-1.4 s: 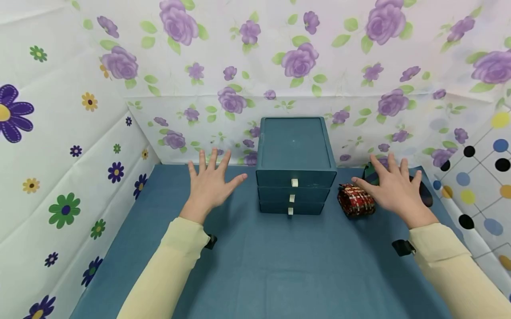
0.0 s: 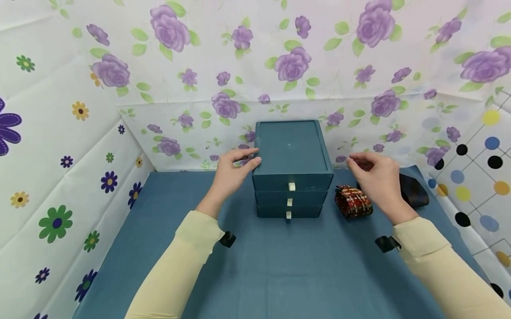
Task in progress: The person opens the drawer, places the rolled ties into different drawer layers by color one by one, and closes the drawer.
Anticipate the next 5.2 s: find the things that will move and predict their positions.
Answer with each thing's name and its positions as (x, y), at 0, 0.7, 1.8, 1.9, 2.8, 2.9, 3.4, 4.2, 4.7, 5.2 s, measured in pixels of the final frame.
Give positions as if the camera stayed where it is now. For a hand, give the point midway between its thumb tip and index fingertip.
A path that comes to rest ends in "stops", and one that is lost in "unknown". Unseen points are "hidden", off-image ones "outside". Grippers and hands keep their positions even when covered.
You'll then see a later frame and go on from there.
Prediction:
right hand: (343, 158) (330, 161) (295, 184) (295, 184) (290, 186) stops

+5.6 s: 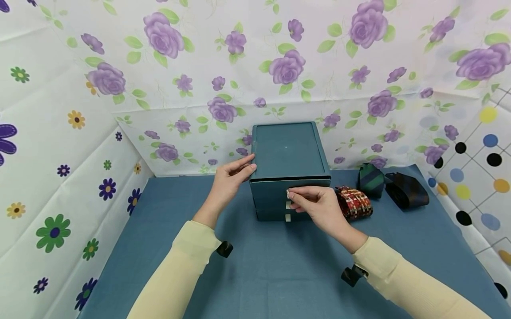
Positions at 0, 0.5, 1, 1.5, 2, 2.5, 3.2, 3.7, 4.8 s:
teal plastic drawer with cream pull tab: (289, 187) (289, 187) (288, 190) (289, 190) (289, 190) (289, 190) (289, 195) (289, 196) (290, 203)
right hand: (286, 192) (286, 193) (287, 195) (286, 196) (286, 195) (285, 196) (285, 200) (285, 203) (287, 207)

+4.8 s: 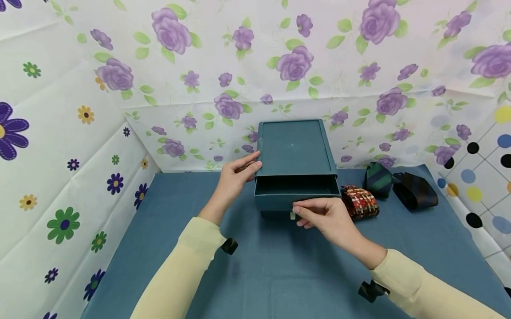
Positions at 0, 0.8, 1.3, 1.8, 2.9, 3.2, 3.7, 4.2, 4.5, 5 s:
teal plastic drawer with cream pull tab: (295, 201) (296, 204) (296, 206) (297, 207) (297, 211) stops
right hand: (292, 206) (292, 210) (293, 211) (293, 212) (293, 217) (293, 217) (296, 216) (319, 180) (341, 156) (350, 159)

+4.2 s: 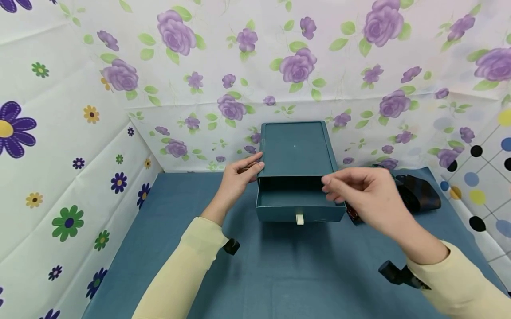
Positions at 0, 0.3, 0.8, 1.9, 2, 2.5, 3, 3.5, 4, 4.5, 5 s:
rolled red plaid tie: (354, 214) (354, 214) (354, 214) (358, 200) (358, 200) (359, 201) (359, 204) stops
right hand: (322, 181) (343, 157) (353, 161) (350, 192) (349, 194) (353, 195) (361, 203) (358, 203) (355, 199) stops

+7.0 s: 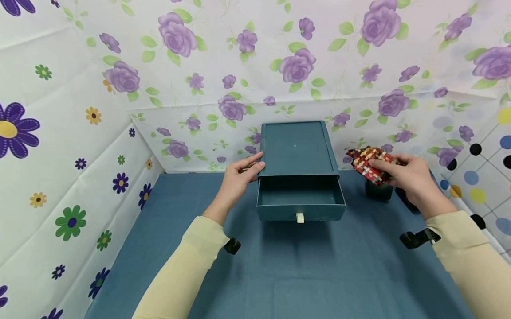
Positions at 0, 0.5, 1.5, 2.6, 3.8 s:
rolled red plaid tie: (372, 165) (349, 149) (302, 179) (300, 196) (291, 196)
right hand: (371, 157) (348, 143) (302, 170) (297, 188) (287, 189)

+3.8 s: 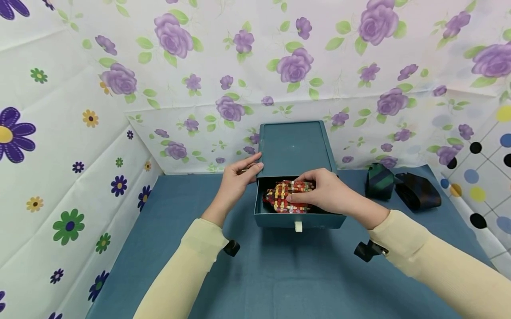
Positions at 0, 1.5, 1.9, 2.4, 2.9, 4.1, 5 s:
right hand: (286, 190) (298, 185) (295, 185) (291, 195) (299, 181) (300, 227) (294, 227)

